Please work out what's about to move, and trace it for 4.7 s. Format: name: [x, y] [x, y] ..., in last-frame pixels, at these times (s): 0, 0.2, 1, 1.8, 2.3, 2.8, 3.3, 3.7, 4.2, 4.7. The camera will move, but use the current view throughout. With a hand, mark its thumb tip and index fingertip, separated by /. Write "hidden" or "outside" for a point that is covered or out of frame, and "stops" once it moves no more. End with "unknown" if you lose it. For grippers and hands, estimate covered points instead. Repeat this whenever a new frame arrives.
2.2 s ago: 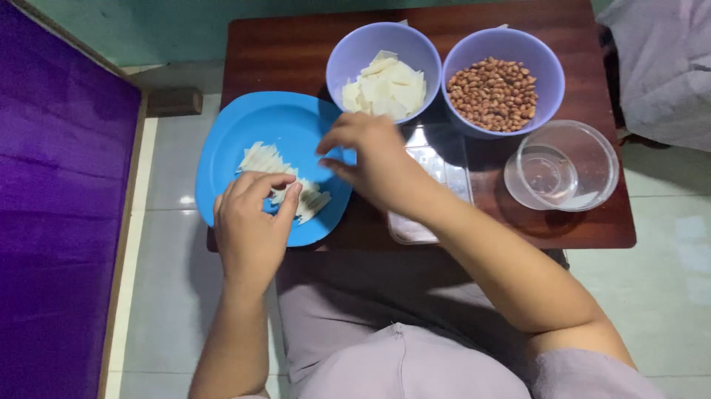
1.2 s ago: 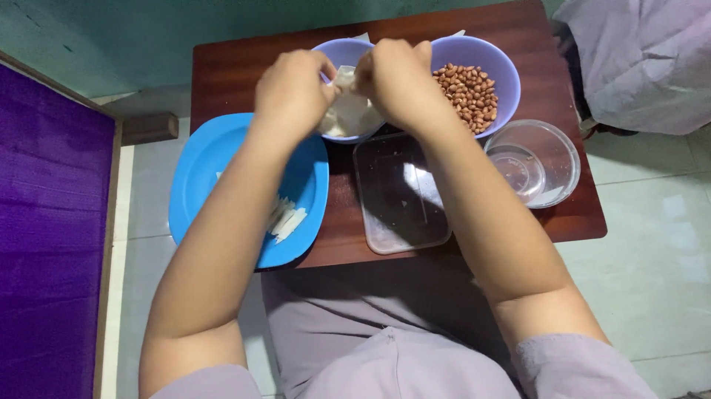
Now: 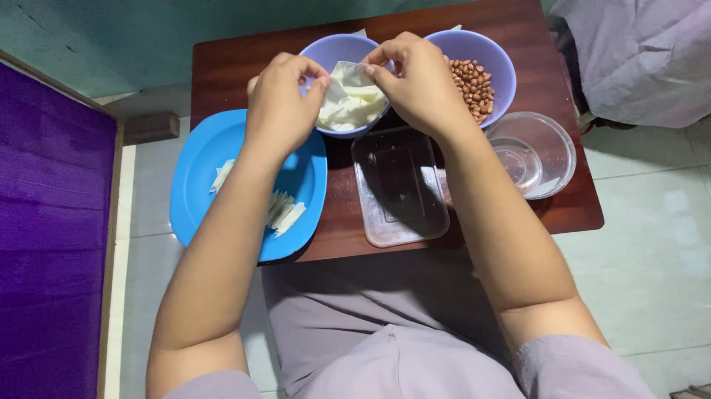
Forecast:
thin white pastry wrapper: [350, 80] [361, 81] [408, 198] stops
left hand: [326, 79]/[326, 83] [321, 80]/[326, 64] [402, 195]/[408, 192] [400, 201]/[401, 192] [400, 200]/[401, 187] [405, 207]/[403, 202] [407, 207]/[403, 204] [407, 200]/[405, 198] [436, 123]/[437, 114] [418, 75]/[428, 75]
right hand: [367, 68]/[362, 71] [371, 75]/[364, 79] [423, 199]/[420, 194] [422, 202]/[420, 179] [422, 200]/[419, 194] [412, 212]/[416, 208] [412, 214]/[415, 211] [412, 209]/[414, 200] [476, 137]/[474, 125] [463, 71]/[467, 78]

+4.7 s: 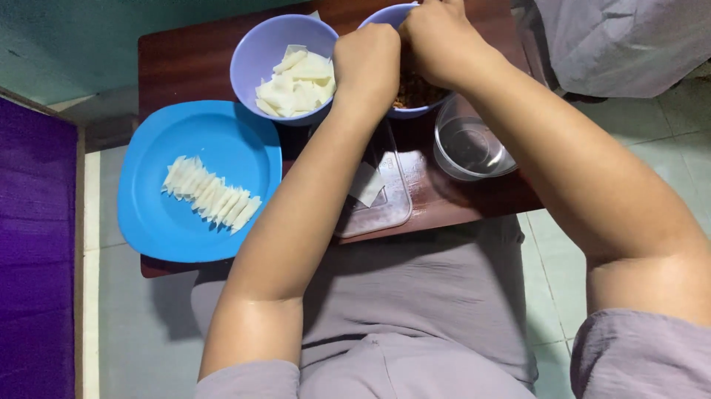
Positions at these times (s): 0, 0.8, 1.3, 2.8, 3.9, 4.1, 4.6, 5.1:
left hand: [373, 63]/[384, 62] [374, 63]/[384, 63] [358, 211]/[360, 195] [366, 219]/[360, 213] [360, 211]/[359, 205] stops
right hand: [417, 55]/[421, 61] [412, 49]/[415, 56] [373, 207]/[364, 200] [365, 208]/[363, 199] [363, 218]/[357, 199] [364, 219]/[357, 199] [368, 208]/[362, 199] [366, 212]/[363, 204]

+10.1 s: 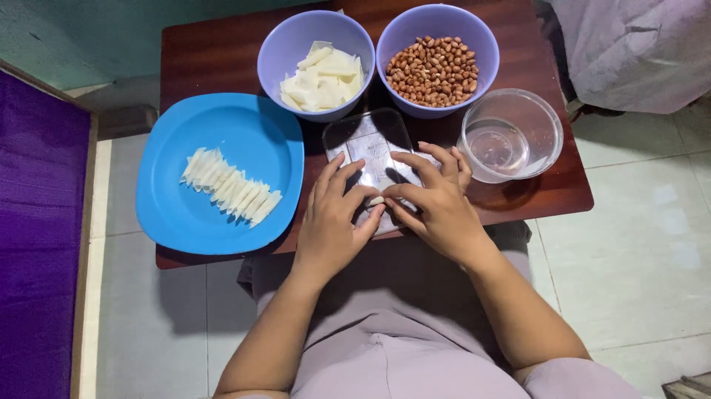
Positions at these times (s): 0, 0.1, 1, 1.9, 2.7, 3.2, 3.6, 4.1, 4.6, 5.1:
right hand: [387, 201]/[389, 197] [386, 201]/[387, 198] [386, 200]/[388, 196] [386, 204]/[387, 198] [386, 203]/[385, 193] [483, 161]/[489, 155] [470, 164]/[489, 167] [488, 179]/[474, 161] [399, 202]/[391, 193] [390, 206]/[385, 194]

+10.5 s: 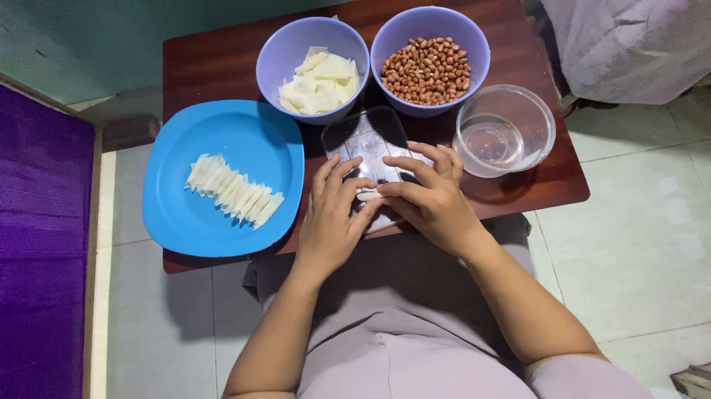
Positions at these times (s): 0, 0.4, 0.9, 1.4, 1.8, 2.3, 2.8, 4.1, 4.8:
thin white pastry wrapper: [370, 195] [372, 195] [346, 196] [166, 180] [178, 173] [183, 169] stops
thin white pastry wrapper: hidden hidden hidden hidden hidden hidden hidden [315, 68] [386, 184]
left hand: [380, 201]/[372, 190] [378, 200]/[373, 186] [349, 202]/[348, 183] [165, 186]/[160, 175] [169, 178]/[170, 174] [177, 184]/[173, 179] [278, 103]/[277, 92] [295, 67]/[302, 67] [376, 181]/[377, 159]
right hand: [382, 199]/[381, 193] [381, 198]/[381, 192] [353, 200]/[346, 194] [179, 170]/[177, 171] [186, 168]/[190, 167] [193, 166]/[191, 160] [316, 102]/[315, 86] [313, 96]/[307, 43] [400, 180]/[403, 169]

